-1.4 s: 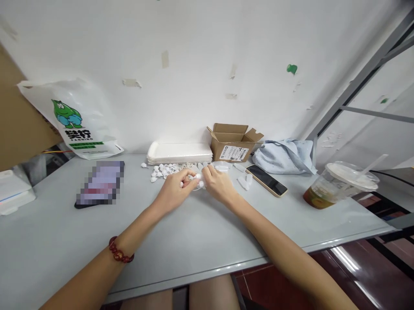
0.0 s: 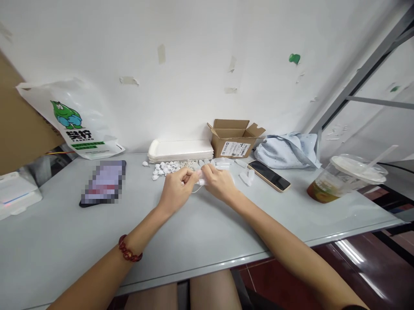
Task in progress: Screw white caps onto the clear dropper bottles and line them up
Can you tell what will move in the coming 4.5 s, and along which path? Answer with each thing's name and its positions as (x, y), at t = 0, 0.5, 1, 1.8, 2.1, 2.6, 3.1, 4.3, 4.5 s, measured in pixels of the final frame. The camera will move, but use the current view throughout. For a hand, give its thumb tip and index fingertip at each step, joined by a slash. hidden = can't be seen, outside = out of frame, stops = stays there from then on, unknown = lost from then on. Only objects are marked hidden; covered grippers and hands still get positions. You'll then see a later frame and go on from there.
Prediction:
clear dropper bottle: (202, 174) (203, 174) (204, 172) (207, 178) (208, 177) (207, 179) (207, 179) (211, 172) (211, 173)
white bottle cap: (199, 174) (198, 175) (198, 174) (202, 181) (204, 179) (203, 183) (203, 182) hidden hidden
left hand: (198, 172)/(193, 183) (201, 176)/(194, 185) (197, 172)/(192, 183) (203, 185)/(200, 191) (204, 184)/(201, 183) (204, 181)/(198, 194) (202, 179)/(201, 190) (178, 163)/(174, 166) (180, 165)/(174, 167)
right hand: (205, 175)/(204, 175) (206, 174)/(205, 175) (210, 175)/(208, 171) (207, 177)/(206, 171) (211, 175)/(208, 170) (209, 178)/(206, 172) (212, 177)/(207, 170) (219, 172)/(213, 167) (218, 172)/(212, 167)

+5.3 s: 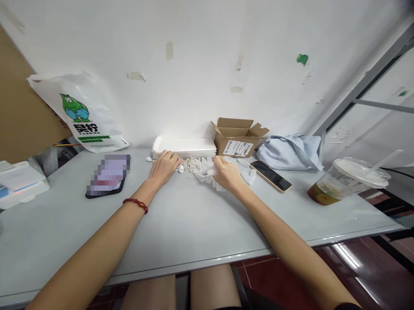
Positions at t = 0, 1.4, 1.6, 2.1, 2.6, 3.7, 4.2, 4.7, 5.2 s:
clear dropper bottle: (212, 171) (212, 172) (215, 171) (232, 159) (226, 161) (224, 162) hidden hidden hidden
left hand: (181, 160)/(177, 161) (204, 175)/(199, 183) (203, 176)/(200, 185) (183, 152)/(178, 165) (196, 159)/(193, 159) (198, 183)/(201, 185) (199, 183)/(201, 186) (198, 182)/(200, 186) (149, 160)/(151, 160)
right hand: (219, 171)/(214, 165) (216, 169)/(212, 168) (217, 168)/(214, 167) (236, 161)/(232, 157) (225, 164)/(228, 159) (223, 163)/(229, 147) (258, 170)/(254, 171) (254, 174)/(247, 170) (225, 158)/(228, 156)

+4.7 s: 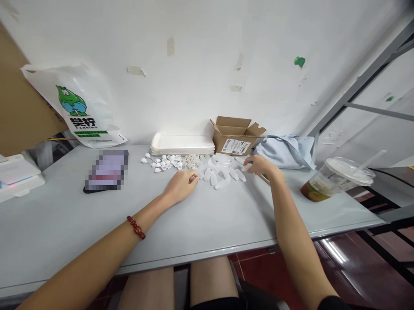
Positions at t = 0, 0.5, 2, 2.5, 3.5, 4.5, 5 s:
clear dropper bottle: hidden (226, 153) (196, 172) stops
white bottle cap: hidden (149, 156) (190, 169) (189, 167) (190, 171) (192, 167) (191, 171)
left hand: (196, 179)/(198, 182) (148, 156)/(150, 157) (193, 170)/(190, 167) (192, 164)/(189, 172) (193, 167)/(188, 175) (194, 163)/(191, 176) (194, 168)/(188, 179)
right hand: (251, 172)/(244, 168) (223, 155)/(226, 154) (195, 176)/(194, 171) (193, 175)/(194, 177) (193, 175)/(198, 182) (198, 169)/(195, 174) (198, 168)/(200, 180)

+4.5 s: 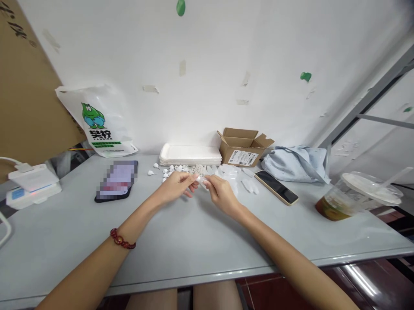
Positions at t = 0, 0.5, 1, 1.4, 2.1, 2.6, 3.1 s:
white bottle cap: (199, 179) (198, 183) (197, 179) (198, 183) (195, 188) (198, 184) (198, 182)
left hand: (201, 175)/(198, 188) (201, 180)/(195, 192) (199, 174)/(192, 189) (203, 181)/(192, 194) (201, 182)/(189, 195) (200, 186)/(197, 189) (202, 184)/(199, 186)
right hand: (205, 181)/(202, 186) (205, 180)/(207, 192) (202, 181)/(200, 192) (197, 188)/(192, 189) (200, 189)/(204, 197) (202, 186)/(207, 192) (203, 186)/(201, 184)

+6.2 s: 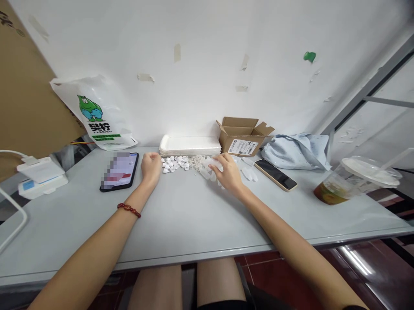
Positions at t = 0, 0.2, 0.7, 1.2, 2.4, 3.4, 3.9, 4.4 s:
clear dropper bottle: (214, 164) (217, 161) (211, 162) (210, 164) (207, 162) (206, 167) (205, 168) (200, 167)
small dropper tip: hidden hidden hidden (185, 164) (202, 165) (200, 165) (200, 164) (197, 162)
right hand: (211, 164)/(211, 160) (214, 161)/(214, 156) (210, 164)/(208, 158) (208, 166)/(206, 160) (207, 165)/(206, 158) (204, 169)/(202, 162) (200, 172)/(204, 166) (200, 170)/(200, 165)

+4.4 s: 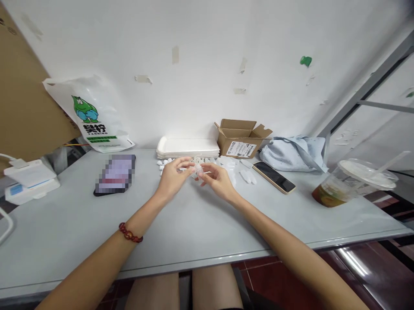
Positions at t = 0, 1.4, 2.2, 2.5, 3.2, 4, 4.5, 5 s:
clear dropper bottle: (198, 171) (160, 195) (162, 199) stops
clear dropper bottle: hidden hidden hidden hidden (212, 158) (209, 162) (203, 165) (196, 170)
small dropper tip: hidden hidden hidden hidden hidden (189, 151) (186, 155) (190, 164)
left hand: (196, 168)/(193, 160) (159, 202)/(166, 188) (184, 169)/(189, 169) (193, 171)/(196, 171) (196, 174)/(204, 175) (190, 149)/(188, 149) (188, 154)/(184, 154) (191, 165)/(189, 163)
right hand: (198, 173)/(198, 168) (207, 171)/(206, 175) (202, 180)/(202, 175) (203, 176)/(202, 171) (215, 162)/(214, 159) (212, 164)/(209, 161) (205, 168)/(203, 164) (201, 173)/(198, 172)

